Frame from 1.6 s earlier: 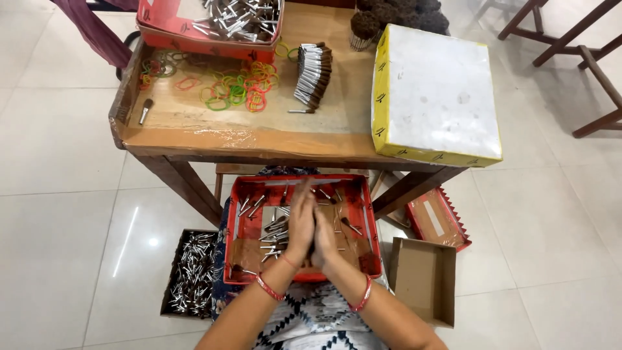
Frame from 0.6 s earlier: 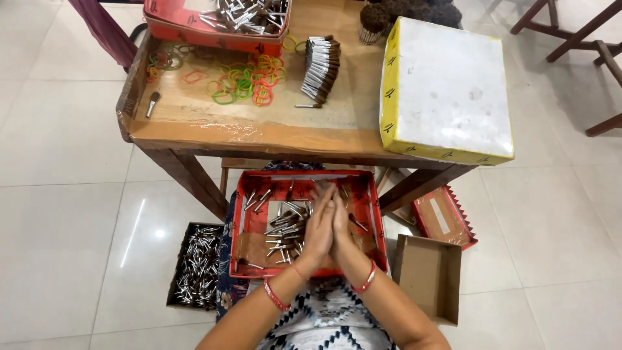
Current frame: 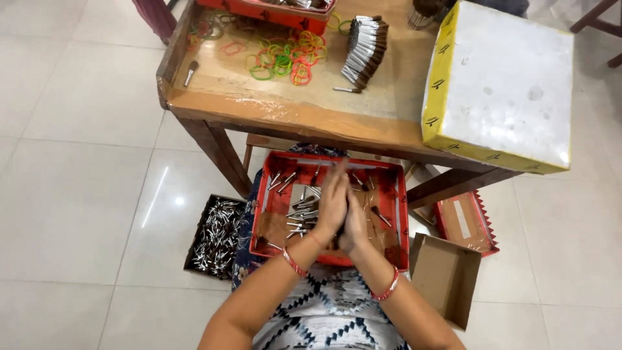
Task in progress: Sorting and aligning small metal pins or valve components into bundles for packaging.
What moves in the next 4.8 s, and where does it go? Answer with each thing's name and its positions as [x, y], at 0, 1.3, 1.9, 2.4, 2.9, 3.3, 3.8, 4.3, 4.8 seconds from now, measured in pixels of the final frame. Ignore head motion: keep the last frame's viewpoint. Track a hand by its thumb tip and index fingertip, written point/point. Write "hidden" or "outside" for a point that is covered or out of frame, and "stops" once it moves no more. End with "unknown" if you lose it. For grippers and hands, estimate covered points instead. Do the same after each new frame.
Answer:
bundle of small brush heads with metal ferrules: [343, 222] hidden [342, 212] [342, 211] [342, 210] [342, 209] [338, 213] [339, 214] [328, 228]
left hand: [349, 179]/[349, 161] [358, 185]/[357, 166] [349, 178]/[349, 160] [362, 188]/[361, 168] [356, 188]/[360, 169] [327, 192]/[351, 170] [318, 198]/[347, 174] [319, 198]/[346, 174] [335, 190]/[343, 170]
right hand: [363, 189]/[350, 173] [363, 185]/[352, 173] [355, 189]/[340, 181] [370, 188]/[356, 175] [365, 190]/[352, 176] [366, 200]/[345, 185] [368, 205]/[343, 189] [373, 207]/[346, 189] [349, 198]/[335, 188]

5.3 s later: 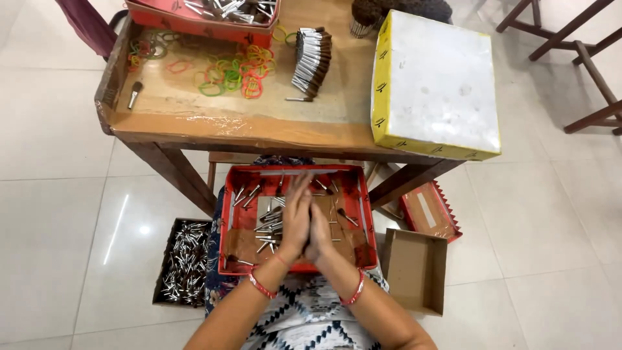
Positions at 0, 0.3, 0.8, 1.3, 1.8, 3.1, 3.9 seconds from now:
bundle of small brush heads with metal ferrules: [308, 231] [312, 229] [315, 209] [308, 216] [317, 223] [314, 232] [311, 234]
left hand: [310, 193]/[312, 176] [317, 198]/[317, 180] [308, 220]/[309, 202] [302, 230]/[304, 217] [284, 229]/[288, 217] [288, 228]/[282, 197] [289, 235]/[280, 199]
right hand: [310, 200]/[296, 194] [318, 204]/[302, 191] [330, 195]/[307, 186] [306, 203]/[301, 199] [305, 220]/[304, 211] [305, 230]/[310, 219] [302, 228]/[309, 221]

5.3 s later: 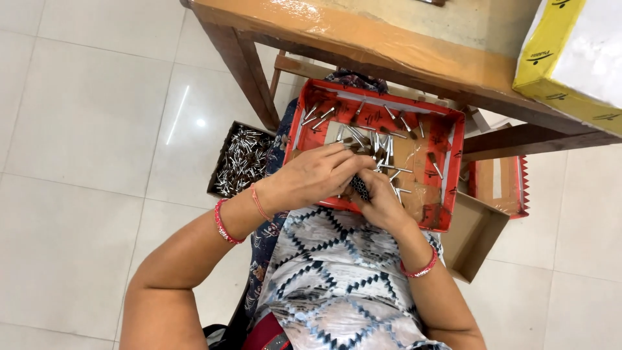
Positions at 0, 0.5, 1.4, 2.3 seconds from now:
bundle of small brush heads with metal ferrules: [361, 186] [362, 179] [363, 176] [376, 182]
left hand: [348, 182]/[369, 159] [352, 175]/[354, 154] [344, 170]/[350, 138] [350, 175]/[351, 145]
right hand: [348, 190]/[346, 177] [352, 186]/[347, 169] [349, 177]/[351, 155] [355, 179]/[354, 170]

